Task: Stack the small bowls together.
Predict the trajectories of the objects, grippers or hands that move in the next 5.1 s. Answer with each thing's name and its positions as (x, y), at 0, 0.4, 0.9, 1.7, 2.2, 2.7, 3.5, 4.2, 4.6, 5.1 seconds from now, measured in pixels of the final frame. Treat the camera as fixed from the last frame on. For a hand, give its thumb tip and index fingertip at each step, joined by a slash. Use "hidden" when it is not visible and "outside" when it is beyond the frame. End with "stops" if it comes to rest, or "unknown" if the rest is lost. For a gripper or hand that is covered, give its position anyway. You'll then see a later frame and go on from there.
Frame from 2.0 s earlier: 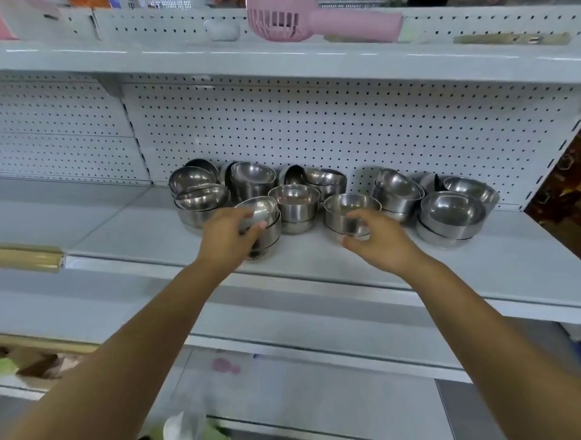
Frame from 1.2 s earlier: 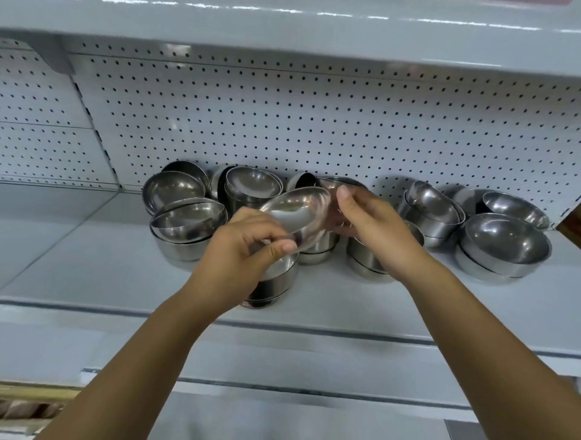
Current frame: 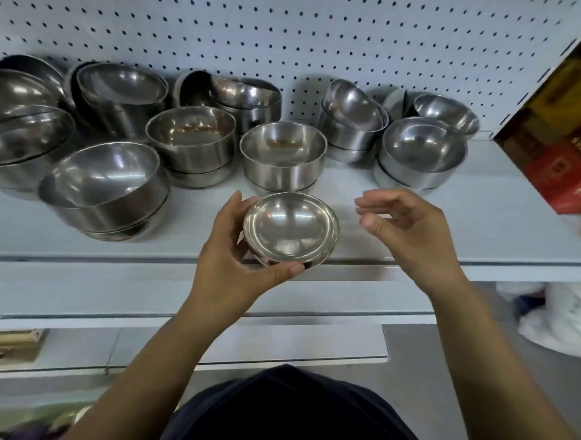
small steel bowl: (290, 230) (335, 225) (351, 214) (341, 203) (340, 209) (339, 232) (360, 221) stops
small steel bowl: (352, 106) (352, 106) (352, 106) (346, 93) (351, 163) (339, 198) (355, 191) stops
small steel bowl: (398, 103) (398, 103) (398, 103) (398, 103) (398, 103) (398, 103) (398, 103) (394, 106) (401, 101) (411, 79)
left hand: (303, 277)/(251, 193) (356, 268)/(304, 197) (358, 252)/(323, 192) (347, 242)/(312, 186) (341, 242)/(310, 186) (340, 241)/(310, 189) (374, 229)/(325, 175) (372, 229)/(316, 178) (369, 229)/(317, 178) (367, 228)/(318, 177)
right hand: (354, 220)/(364, 198) (421, 179)/(433, 171) (355, 124)/(360, 117) (359, 87)/(364, 109) (377, 173)/(374, 175) (363, 224)/(362, 224) (417, 110)/(417, 118) (380, 98)/(401, 110) (406, 83)/(418, 111) (421, 79)/(421, 97)

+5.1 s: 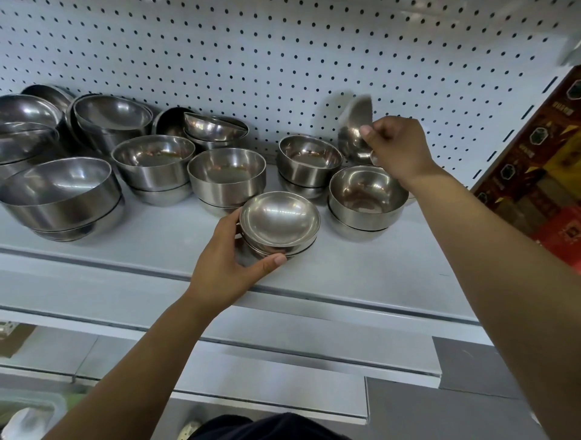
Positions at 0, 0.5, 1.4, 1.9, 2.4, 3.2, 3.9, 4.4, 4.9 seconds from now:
small steel bowl: (279, 249) (281, 253) (280, 261) (238, 268) (180, 266) (171, 256) stops
small steel bowl: (280, 220) (278, 229) (282, 249) (240, 258) (182, 255) (171, 247) stops
small steel bowl: (357, 128) (291, 189) (284, 218) (233, 224) (172, 217) (158, 208) (155, 203) (155, 204) (160, 221)
small steel bowl: (215, 127) (215, 127) (215, 127) (215, 127) (215, 127) (215, 127) (205, 127) (178, 114) (168, 168)
left hand: (282, 258)/(252, 206) (279, 257)/(256, 207) (241, 221)/(256, 213) (179, 234)/(205, 230) (117, 199)/(161, 195) (105, 187)/(153, 185) (104, 189)/(149, 186) (105, 186)/(149, 188) (108, 187)/(158, 186)
right hand: (363, 128)/(367, 144) (314, 210)/(314, 211) (289, 262)/(327, 211) (225, 280)/(272, 212) (170, 276)/(222, 212) (216, 143)/(225, 138) (204, 123)/(217, 131) (191, 120)/(194, 118) (185, 187)/(191, 179)

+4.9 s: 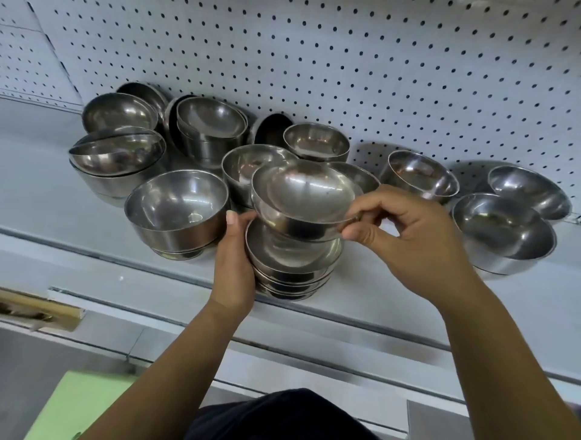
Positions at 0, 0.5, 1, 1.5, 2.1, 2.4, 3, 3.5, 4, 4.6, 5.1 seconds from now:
small steel bowl: (290, 290) (286, 289) (289, 292) (289, 293) (274, 286) (267, 282) (258, 282) stops
small steel bowl: (291, 281) (288, 282) (292, 284) (290, 284) (277, 276) (270, 273) (262, 274) stops
small steel bowl: (293, 256) (289, 272) (293, 275) (293, 274) (280, 265) (273, 263) (266, 263) stops
small steel bowl: (306, 199) (294, 233) (296, 231) (295, 230) (284, 222) (282, 221) (283, 221) (283, 221) (283, 230) (274, 247) (274, 248)
small steel bowl: (212, 119) (212, 119) (212, 119) (212, 119) (212, 119) (212, 119) (218, 121) (222, 100) (287, 174) (281, 206) (287, 205)
left hand: (233, 211)/(272, 208) (237, 211)/(274, 211) (259, 231)/(261, 206) (246, 240)/(234, 212) (192, 139)/(189, 126) (203, 129)/(201, 115) (207, 139)/(208, 136) (215, 114)/(216, 111) (252, 202)/(255, 199) (240, 243)/(263, 189) (258, 245)/(256, 178)
right hand: (343, 231)/(343, 219) (328, 258)/(325, 232) (336, 249)/(335, 222) (305, 283)/(331, 218) (273, 287)/(321, 211) (267, 280)/(319, 211) (265, 274)/(319, 213) (264, 278)/(319, 214) (269, 273)/(320, 216) (274, 268)/(337, 214) (295, 255)/(324, 219)

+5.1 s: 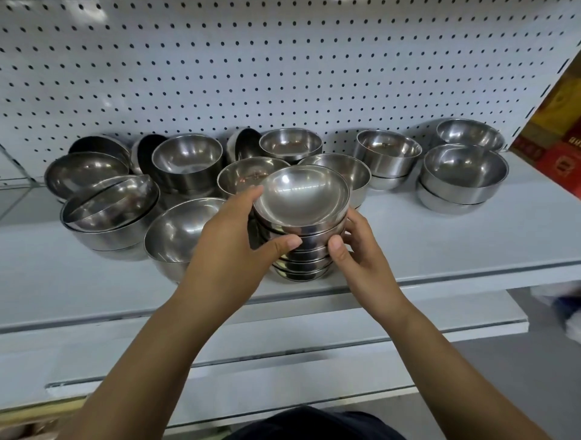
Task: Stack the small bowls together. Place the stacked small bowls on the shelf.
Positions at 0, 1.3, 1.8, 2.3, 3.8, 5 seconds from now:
small steel bowl: (301, 275) (326, 271) (474, 281) outside outside outside
small steel bowl: (301, 267) (330, 262) (483, 272) outside outside outside
small steel bowl: (301, 257) (333, 251) (493, 262) outside outside outside
small steel bowl: (301, 242) (337, 237) (504, 247) outside outside outside
small steel bowl: (301, 200) (344, 189) (522, 196) outside outside outside
left hand: (296, 239)/(271, 182) (319, 230)/(296, 172) (482, 232)/(450, 177) outside outside outside
right hand: (328, 238)/(333, 203) (324, 287)/(354, 219) (463, 294)/(502, 225) outside outside outside

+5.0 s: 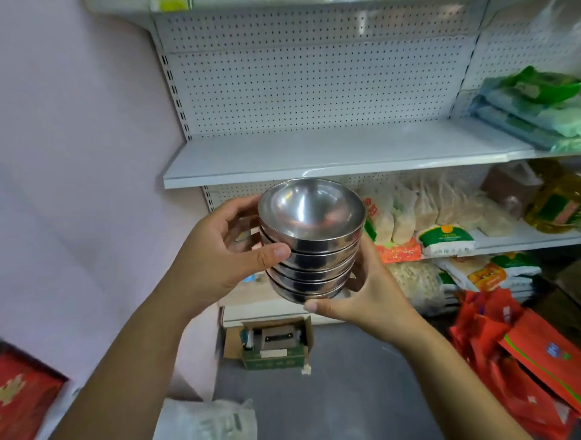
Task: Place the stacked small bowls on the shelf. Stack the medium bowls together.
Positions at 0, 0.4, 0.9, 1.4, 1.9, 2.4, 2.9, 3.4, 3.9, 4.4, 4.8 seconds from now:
small steel bowl: (307, 295) (285, 227) (270, 163) (230, 150) (209, 145) (201, 145) (202, 142) stops
small steel bowl: (309, 285) (284, 217) (270, 154) (229, 142) (207, 139) (199, 139) (200, 137) (200, 132) (200, 131) (200, 131) hidden
small steel bowl: (310, 274) (284, 206) (269, 146) (228, 136) (206, 133) (197, 133) (198, 131) (198, 126) (199, 126) (199, 126) hidden
small steel bowl: (310, 259) (284, 195) (268, 137) (226, 128) (204, 127) (195, 127) (197, 125) (196, 121) (197, 120) (197, 120) hidden
small steel bowl: (311, 214) (282, 166) (260, 117) (221, 112) (200, 113) (191, 114) (193, 113) (193, 110) (193, 110) (193, 110) hidden
left hand: (283, 254)/(270, 199) (266, 192)/(254, 164) (257, 137)/(236, 121) (216, 125)/(203, 113) (193, 124)/(189, 116) (186, 125)/(181, 115) (183, 148)/(179, 149) (188, 155)/(178, 155) (187, 151)/(179, 163) (222, 176)/(206, 178) (247, 247)/(225, 252)
right hand: (308, 308)/(334, 228) (288, 239)/(301, 185) (270, 171)/(272, 136) (230, 155)/(235, 128) (206, 151)/(217, 128) (199, 150)/(209, 128) (196, 144)/(211, 126) (195, 141)/(210, 123) (207, 143)/(219, 133) (242, 161)/(238, 150) (262, 223)/(252, 218)

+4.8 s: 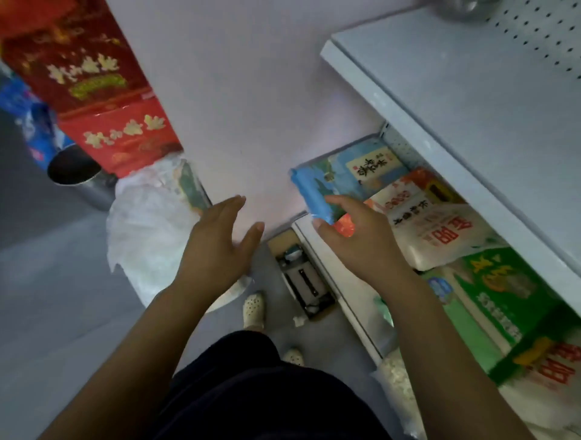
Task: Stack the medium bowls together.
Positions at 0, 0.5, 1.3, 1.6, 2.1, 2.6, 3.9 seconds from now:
left hand: (259, 225)/(243, 200) (71, 314)/(48, 296) unknown
right hand: (316, 220)/(324, 197) (151, 280)/(158, 250) outside outside unknown

